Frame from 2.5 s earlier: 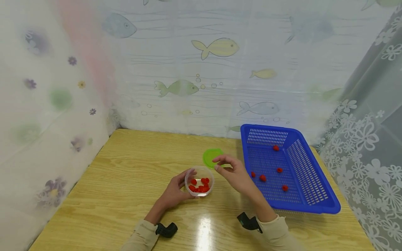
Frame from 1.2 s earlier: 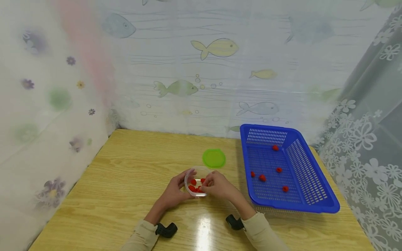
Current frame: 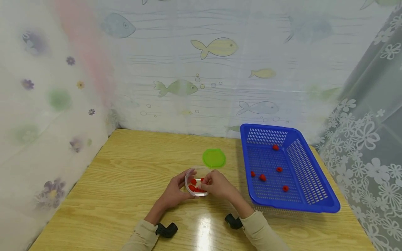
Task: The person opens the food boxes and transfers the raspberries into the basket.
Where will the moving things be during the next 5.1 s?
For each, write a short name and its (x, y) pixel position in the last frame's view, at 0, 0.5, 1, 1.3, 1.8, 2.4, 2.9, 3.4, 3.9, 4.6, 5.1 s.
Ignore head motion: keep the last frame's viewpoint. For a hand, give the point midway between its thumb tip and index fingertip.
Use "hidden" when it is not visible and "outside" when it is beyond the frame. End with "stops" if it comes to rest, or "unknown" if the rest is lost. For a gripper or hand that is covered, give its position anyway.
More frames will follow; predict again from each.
red raspberry: hidden hidden (205, 180) (204, 179) (204, 174) (213, 168) (232, 159) (251, 155) (267, 152) (285, 146) (285, 142)
right hand: (200, 188) (202, 192) (199, 183) (200, 179) (201, 174) (212, 167) (232, 159) (251, 153) (266, 152) (283, 145) (284, 141)

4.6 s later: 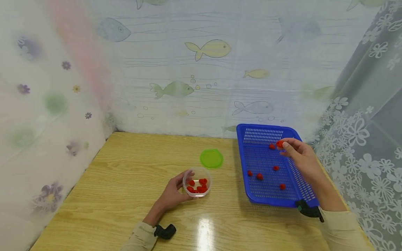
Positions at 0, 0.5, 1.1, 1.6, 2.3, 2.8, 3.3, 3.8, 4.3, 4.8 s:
red raspberry: (280, 144) (280, 141) (275, 197) stops
right hand: (278, 144) (280, 140) (280, 136) (275, 137) (241, 162) (208, 180) (198, 178) (190, 183) (189, 189) (189, 188)

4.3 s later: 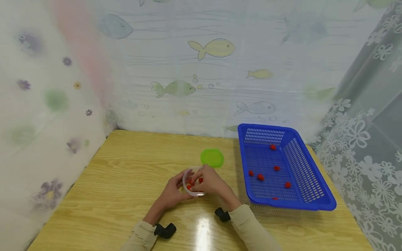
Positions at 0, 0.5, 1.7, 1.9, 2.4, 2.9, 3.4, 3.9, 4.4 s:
red raspberry: (189, 187) (189, 186) (190, 176) (190, 175) (194, 173) (204, 163) (210, 160) (237, 150) (259, 140)
right hand: (190, 188) (190, 187) (190, 177) (191, 176) (195, 174) (203, 163) (210, 160) (235, 151) (260, 139)

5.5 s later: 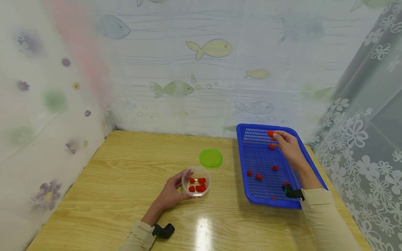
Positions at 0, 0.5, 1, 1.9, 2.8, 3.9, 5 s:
red raspberry: (271, 134) (260, 167) stops
right hand: (271, 133) (274, 132) (267, 133) (200, 174) (195, 180) (196, 185) (193, 182)

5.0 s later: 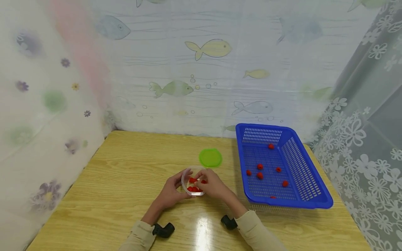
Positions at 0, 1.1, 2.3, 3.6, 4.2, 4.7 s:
red raspberry: (199, 181) (200, 173) (213, 164) (264, 152) (273, 151) (280, 157)
right hand: (192, 182) (198, 174) (211, 164) (262, 151) (271, 151) (279, 157)

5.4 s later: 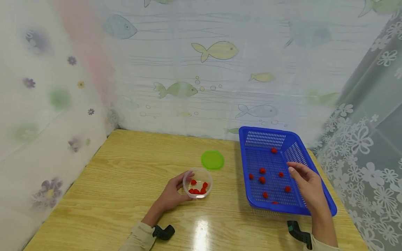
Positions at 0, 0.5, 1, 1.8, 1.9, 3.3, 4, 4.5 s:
red raspberry: (196, 192) (196, 192) (196, 192) (196, 192) (196, 192) (195, 190) (197, 186) (202, 179)
right hand: (287, 165) (275, 168) (236, 175) (204, 184) (202, 184) (195, 193) (194, 187) (199, 181)

